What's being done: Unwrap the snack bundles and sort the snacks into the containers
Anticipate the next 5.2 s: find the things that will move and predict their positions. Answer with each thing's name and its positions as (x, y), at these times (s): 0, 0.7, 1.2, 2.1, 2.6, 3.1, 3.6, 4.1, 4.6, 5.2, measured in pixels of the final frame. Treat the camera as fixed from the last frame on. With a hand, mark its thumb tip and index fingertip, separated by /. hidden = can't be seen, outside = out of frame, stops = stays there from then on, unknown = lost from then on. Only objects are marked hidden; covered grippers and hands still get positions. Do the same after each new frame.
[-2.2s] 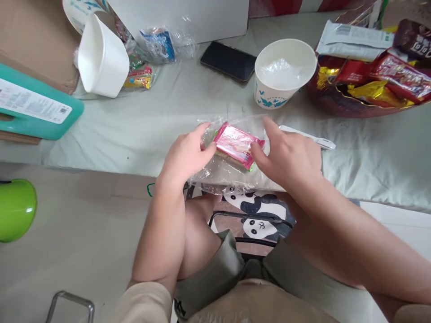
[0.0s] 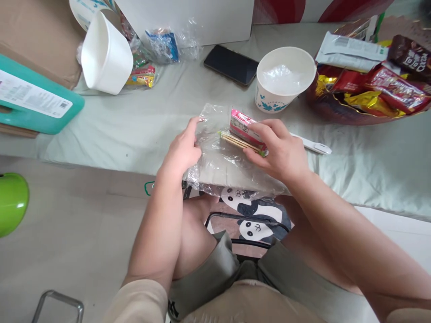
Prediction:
pink wafer and green soda biscuit packs: (247, 133) (302, 78) outside (415, 56) stops
clear plastic wrap sheet: (229, 161) (284, 138) (284, 138) (318, 140) (254, 134) (247, 130) (278, 150) (281, 152) (268, 168) (270, 165)
left hand: (195, 150)/(204, 120) (253, 127)/(257, 118) (349, 105)/(347, 97) (278, 107)/(282, 107) (217, 136)/(217, 127) (191, 137)/(197, 131) (228, 164)/(227, 140) (231, 185)/(228, 182) (225, 170)/(221, 174) (218, 179)/(209, 182)
right hand: (249, 147)/(246, 127) (305, 117)/(315, 69) outside (314, 149)/(299, 134) (256, 189)/(252, 160) (284, 158)/(282, 162) (325, 126)/(324, 136) (321, 126)/(324, 134) (304, 141)/(307, 140) (261, 194)/(255, 192)

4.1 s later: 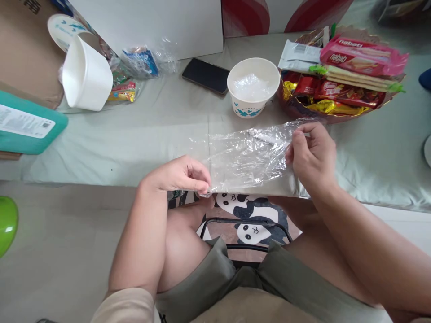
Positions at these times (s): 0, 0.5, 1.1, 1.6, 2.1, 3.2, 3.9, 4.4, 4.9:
clear plastic wrap sheet: (248, 159) (241, 174) (247, 170) (242, 178) (251, 173) (252, 182) (251, 168) (250, 175) (245, 169)
left hand: (210, 193)/(208, 190) (205, 178)/(202, 183) (202, 187)/(193, 191) (208, 167)/(198, 173) (236, 175)/(240, 164) (228, 186)/(233, 179) (234, 171)/(213, 184) (236, 174)/(213, 184) (233, 161)/(208, 173)
right hand: (290, 130)/(294, 137) (279, 144)/(282, 143) (240, 200)/(234, 198) (244, 194)/(239, 198) (268, 165)/(271, 157) (266, 174)/(272, 184) (268, 169)/(268, 142) (282, 163)/(270, 143) (255, 188)/(243, 184)

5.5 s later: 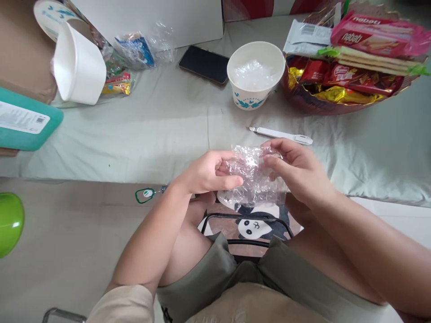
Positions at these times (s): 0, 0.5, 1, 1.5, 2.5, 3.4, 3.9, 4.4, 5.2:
clear plastic wrap sheet: (255, 174) (245, 159) (252, 158) (240, 147) (250, 167) (280, 31) (299, 27) outside outside
paper bowl with teal leaf print: (255, 75) (255, 75) (255, 75) (255, 75) (255, 75) (255, 75) (271, 55) outside outside
gold-rimmed glass snack bowl: (349, 73) (349, 73) (349, 73) (349, 73) (349, 73) (349, 73) (378, 57) (408, 67) (409, 62)
left hand: (244, 183)/(250, 169) (237, 163)/(240, 153) (217, 141)/(224, 151) (229, 154)/(223, 124) (240, 149)/(245, 157) (241, 57)/(228, 62) (254, 58)/(256, 36) outside outside
right hand: (260, 156)/(260, 152) (254, 156)/(257, 161) (279, 141)/(270, 151) (257, 158)/(258, 140) (266, 157)/(260, 165) (324, 120)/(331, 104) (337, 115)/(345, 117) (364, 130)/(370, 140) (363, 127)/(370, 130)

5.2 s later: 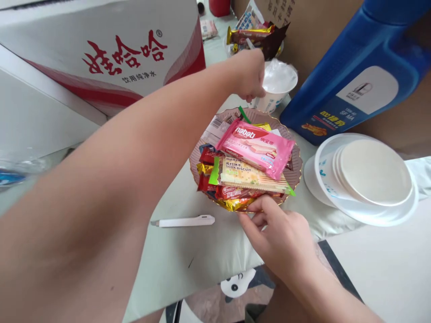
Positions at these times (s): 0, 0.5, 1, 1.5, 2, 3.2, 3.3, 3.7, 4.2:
paper bowl with teal leaf print: (275, 86) (274, 75) (268, 24) stops
gold-rimmed glass snack bowl: (245, 161) (245, 158) (248, 136) (248, 130) (247, 129) (251, 110) (251, 103) (254, 91) (257, 87)
clear plastic tub of snacks: (256, 39) (256, 39) (256, 39) (261, 39) (238, 41) (235, 31) (237, 28) (247, 18) (226, 19)
left hand: (259, 96)/(257, 101) (257, 80)/(254, 74) (215, 89)/(215, 94) (247, 78)/(261, 53) (227, 70)/(239, 64) (218, 66)/(229, 67) unknown
right hand: (246, 212)/(251, 215) (249, 206)/(251, 212) (250, 187)/(255, 177) (250, 187)/(253, 172) (252, 186)/(253, 173) (244, 151)/(272, 128) (244, 147)/(275, 122) (243, 144)/(258, 121) (258, 139)/(264, 123)

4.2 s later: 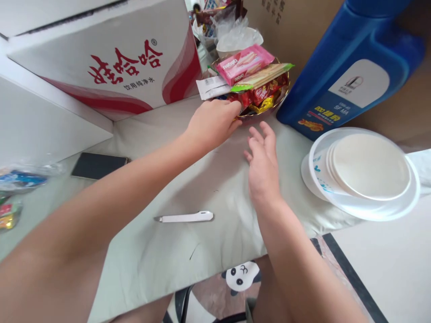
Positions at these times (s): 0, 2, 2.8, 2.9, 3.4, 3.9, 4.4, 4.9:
gold-rimmed glass snack bowl: (248, 87) (255, 71) (248, 65) (247, 64) (241, 58) (242, 68) stops
clear plastic tub of snacks: (214, 24) hidden (220, 8) (220, 8) (220, 8) (220, 8) (220, 8) hidden
right hand: (252, 138)/(258, 122) (236, 174)/(239, 159) (229, 177)/(231, 163) (229, 178)/(230, 163) (228, 178)/(229, 163) (222, 182)/(222, 165) (207, 190)/(208, 172) (138, 244)/(138, 238)

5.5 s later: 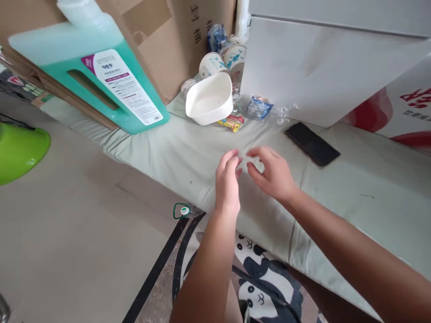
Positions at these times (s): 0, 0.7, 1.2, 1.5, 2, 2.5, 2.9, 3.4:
white square plastic container: (209, 99) (256, 124) (418, 209) (426, 213) stops
yellow and red snack bar bundle: (231, 122) (231, 122) (231, 122) (231, 122) (231, 122) (224, 125) (229, 139) (223, 135)
plastic-wrapped green snack bundle: (238, 105) (238, 105) (238, 105) (238, 105) (238, 105) (225, 108) (229, 121) (228, 123)
plastic-wrapped blue snack bundle: (259, 108) (259, 108) (259, 108) (259, 108) (259, 108) (259, 108) (259, 108) (270, 109)
plastic-wrapped reddish-brown snack bundle: hidden (235, 82) (235, 82) (235, 82) (235, 82) (231, 89) (229, 98) (232, 98)
left hand: (236, 156)/(239, 149) (230, 154)/(238, 157) (325, 184)/(322, 192) (315, 175)/(313, 182) (244, 152)/(250, 158) (221, 147)/(231, 145) (212, 145)/(222, 136) (209, 146)/(217, 139)
right hand: (251, 163)/(245, 158) (269, 153)/(266, 153) (406, 244)/(410, 233) (401, 242)/outside (225, 116)/(225, 103) (215, 110)/(221, 105) (216, 119)/(220, 116) (218, 110)/(223, 99)

